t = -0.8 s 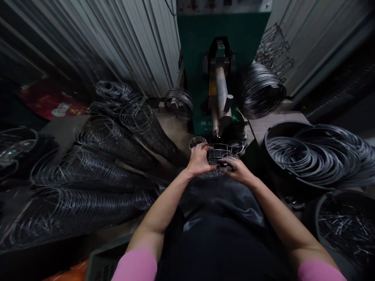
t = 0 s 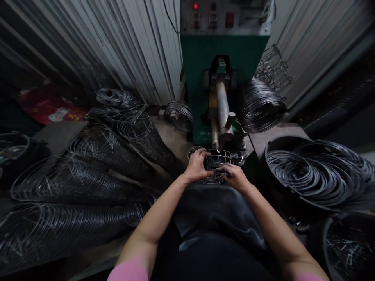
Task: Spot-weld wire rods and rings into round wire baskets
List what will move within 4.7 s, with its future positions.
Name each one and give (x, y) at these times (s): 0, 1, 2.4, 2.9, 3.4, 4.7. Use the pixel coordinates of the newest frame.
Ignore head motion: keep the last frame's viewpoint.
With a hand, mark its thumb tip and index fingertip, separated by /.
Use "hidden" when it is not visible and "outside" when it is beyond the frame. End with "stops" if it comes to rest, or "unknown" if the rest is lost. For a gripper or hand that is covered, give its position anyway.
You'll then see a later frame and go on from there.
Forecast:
round wire basket: (215, 165) (215, 163) hidden (211, 166) (213, 172) (220, 182)
left hand: (213, 173)/(211, 155) (216, 162)/(210, 148) unknown
right hand: (219, 172)/(214, 171) (222, 162)/(216, 161) (240, 178)/(239, 174) (246, 178)/(248, 176) (245, 180)/(245, 178) (224, 186)/(220, 184)

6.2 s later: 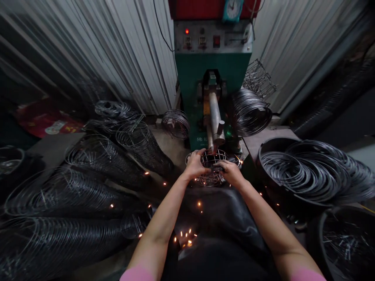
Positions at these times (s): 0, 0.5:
round wire basket: (212, 167) (212, 160)
right hand: (220, 169)/(212, 166) (230, 171)/(230, 171)

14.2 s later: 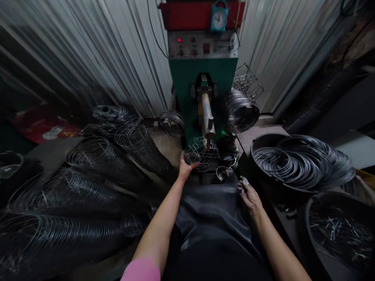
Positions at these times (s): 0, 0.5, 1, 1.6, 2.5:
round wire basket: (202, 155) (204, 169) (207, 169) (210, 170) (206, 161)
left hand: (198, 162)/(184, 151) (199, 177)/(188, 159) (206, 178)/(197, 156) (209, 178)/(204, 156) (208, 164)/(203, 147)
right hand: (241, 180)/(242, 177) (247, 181)/(246, 178) (233, 186)/(230, 184) (214, 175)/(208, 172) (211, 163)/(206, 163)

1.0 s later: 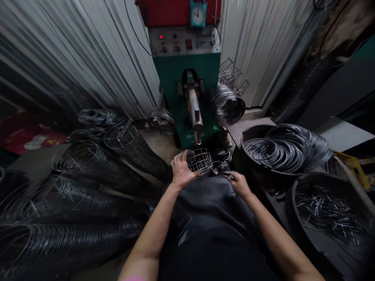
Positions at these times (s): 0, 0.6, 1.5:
left hand: (198, 171)/(188, 151) (201, 170)/(195, 150) (200, 157)/(194, 141)
right hand: (225, 176)/(222, 174) (205, 167)/(199, 164) (203, 156)/(198, 156)

